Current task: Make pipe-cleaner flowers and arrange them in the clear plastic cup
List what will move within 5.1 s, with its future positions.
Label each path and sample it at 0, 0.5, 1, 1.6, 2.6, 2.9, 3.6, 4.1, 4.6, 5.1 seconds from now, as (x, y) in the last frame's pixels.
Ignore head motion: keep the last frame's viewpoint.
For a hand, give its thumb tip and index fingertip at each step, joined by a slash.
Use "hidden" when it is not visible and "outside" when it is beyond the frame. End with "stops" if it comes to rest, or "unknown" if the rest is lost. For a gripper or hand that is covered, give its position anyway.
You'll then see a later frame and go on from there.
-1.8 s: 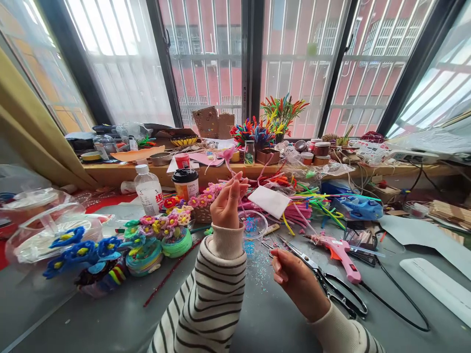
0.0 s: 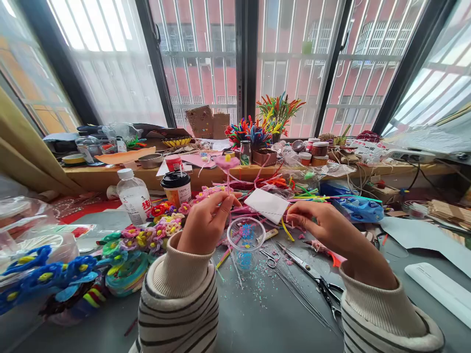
pink pipe-cleaner flower on a wire stem: (228, 168) (266, 195) (272, 197) (274, 205) (289, 191) (294, 193) (298, 190) (261, 187) (273, 195) (281, 199)
thin pink wrapping thread: (283, 213) (285, 212) (281, 211) (297, 212) (301, 225) (303, 227) (300, 219) (296, 200) (295, 203) (300, 207)
left hand: (235, 200)/(241, 208) (255, 223)/(258, 227) (257, 221)/(259, 221) (253, 222)/(254, 221) (288, 217)/(281, 213) (295, 221)/(287, 217) (299, 219)/(290, 218) (270, 198)/(269, 208) (292, 219)/(282, 227) (299, 230)/(281, 230)
right hand: (289, 217)/(290, 225) (291, 213)/(290, 216) (288, 211)/(288, 214) (296, 205)/(295, 207) (307, 183)/(310, 185) (312, 183)/(315, 184) (312, 178)/(315, 185) (316, 180)/(318, 185) (311, 186)/(310, 180) (312, 184)/(315, 182)

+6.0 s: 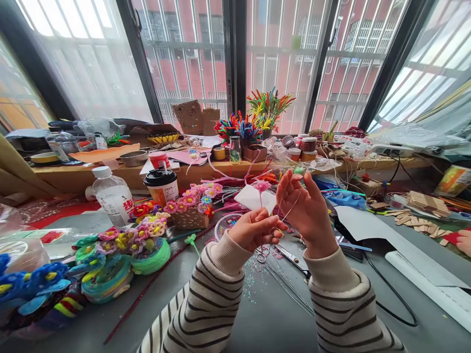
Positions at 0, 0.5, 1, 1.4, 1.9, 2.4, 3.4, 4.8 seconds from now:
pink pipe-cleaner flower on a wire stem: (261, 189) (263, 190) (266, 191) (263, 190) (267, 192) (266, 193) (269, 195) (264, 194)
left hand: (281, 220)/(261, 222) (282, 227)/(255, 222) (283, 226)/(257, 225) (279, 228)/(253, 224) (286, 231)/(258, 225) (283, 238)/(255, 226) (283, 239)/(255, 230) (283, 229)/(256, 227)
right hand: (304, 172)/(302, 178) (312, 171)/(307, 178) (302, 173)/(294, 176) (304, 173)/(303, 169) (301, 174)/(298, 170) (305, 172)/(304, 170) (302, 173)/(300, 173) (308, 169)/(305, 167)

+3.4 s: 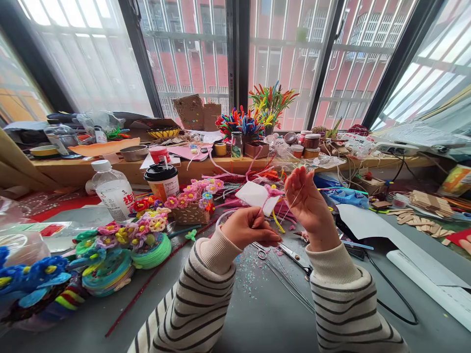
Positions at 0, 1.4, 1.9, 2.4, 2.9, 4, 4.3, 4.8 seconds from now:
thin pink wrapping thread: (292, 204) (289, 208) (292, 210) (288, 199) (292, 190) stops
left hand: (286, 237)/(257, 227) (286, 226)/(258, 224) (291, 237)/(263, 225) (291, 233)/(260, 222) (290, 233)/(260, 223) (293, 233)/(263, 226) (289, 231)/(261, 226) (287, 232)/(260, 226)
right hand: (306, 170)/(304, 170) (313, 165)/(311, 164) (319, 164)/(313, 160) (314, 165)/(301, 165) (314, 169)/(303, 170) (311, 168)/(304, 169) stops

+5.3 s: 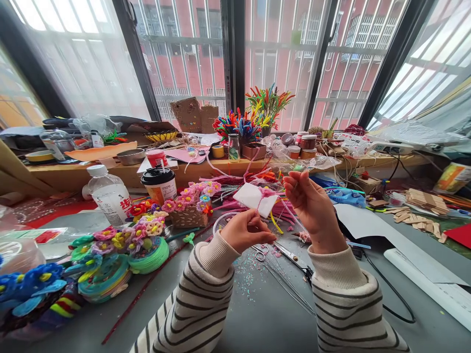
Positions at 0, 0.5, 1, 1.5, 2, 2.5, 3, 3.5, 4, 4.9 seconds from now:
pink pipe-cleaner flower on a wire stem: (265, 192) (245, 184) (249, 183) (249, 183) (247, 183) (252, 184) (223, 175) (166, 172) stops
thin pink wrapping thread: (284, 193) (271, 205) (272, 200) (272, 197) (268, 196) (275, 201) (262, 198) (227, 222) (224, 228) (229, 227)
left hand: (282, 238)/(253, 226) (271, 217)/(244, 216) (272, 220)/(249, 219) (274, 222)/(253, 219) (272, 220)/(246, 218) (275, 222)/(252, 220) (240, 191)/(242, 207) (194, 183)/(207, 189) (193, 183)/(208, 189) (200, 184)/(212, 193)
right hand: (304, 171)/(293, 174) (286, 177)/(276, 177) (286, 176)/(278, 182) (287, 177)/(280, 184) (295, 172)/(273, 178) (292, 174)/(281, 181) (271, 188)/(267, 191) (231, 232)/(227, 231) (227, 237)/(224, 238) (229, 233)/(228, 237)

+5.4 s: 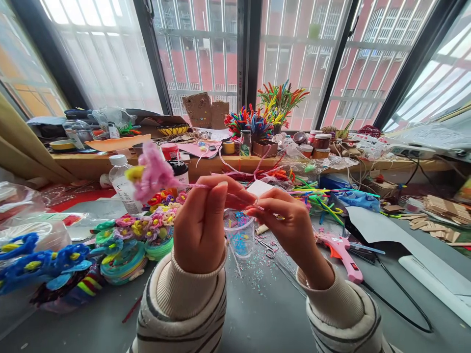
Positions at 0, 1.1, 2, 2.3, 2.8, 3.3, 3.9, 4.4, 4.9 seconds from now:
pink pipe-cleaner flower on a wire stem: (156, 175) (221, 179) (231, 177) (233, 178) (238, 174) (241, 172) (247, 174) (243, 175) (235, 164)
thin pink wrapping thread: (252, 202) (253, 205) (243, 219) (243, 220) (244, 218) (245, 213) stops
left hand: (226, 187)/(243, 194) (241, 184)/(241, 198) (246, 189)/(249, 190) (248, 189)/(250, 191) (250, 190)/(251, 193) (252, 192)/(253, 195) (248, 209)/(254, 205) (247, 211)/(252, 208) (249, 200)/(248, 200)
right hand: (251, 213)/(246, 214) (260, 206)/(257, 210) (244, 226)/(243, 227) (244, 226)/(243, 228) (242, 226)/(244, 230) (242, 218)/(247, 229) (241, 217)/(243, 225) (242, 220)/(245, 225) (245, 217)/(247, 221)

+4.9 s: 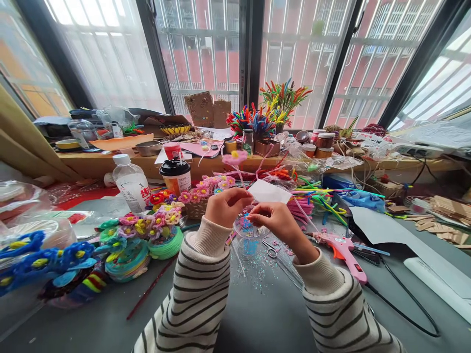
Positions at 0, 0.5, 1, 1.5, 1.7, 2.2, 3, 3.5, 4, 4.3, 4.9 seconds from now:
pink pipe-cleaner flower on a wire stem: (237, 163) (227, 149) (254, 150) (265, 152) (276, 157) (267, 158) (271, 157) (265, 159) stops
thin pink wrapping thread: (249, 213) (270, 199) (279, 201) (282, 195) (285, 197) (289, 201) stops
left hand: (251, 199)/(250, 199) (240, 184)/(241, 188) (282, 215)/(256, 207) (279, 213)/(257, 214) (281, 215)/(260, 215) (291, 225)/(262, 216) (297, 229)/(270, 220) (293, 226)/(262, 216) stops
right hand: (247, 217)/(248, 220) (281, 186)/(280, 187) (285, 190)/(283, 190) (289, 185)/(285, 186) (295, 182)/(290, 182) (302, 181)/(293, 182) (302, 180)/(296, 188) (303, 178)/(289, 193) (308, 177)/(289, 191) (301, 180)/(286, 198) (304, 179)/(293, 201)

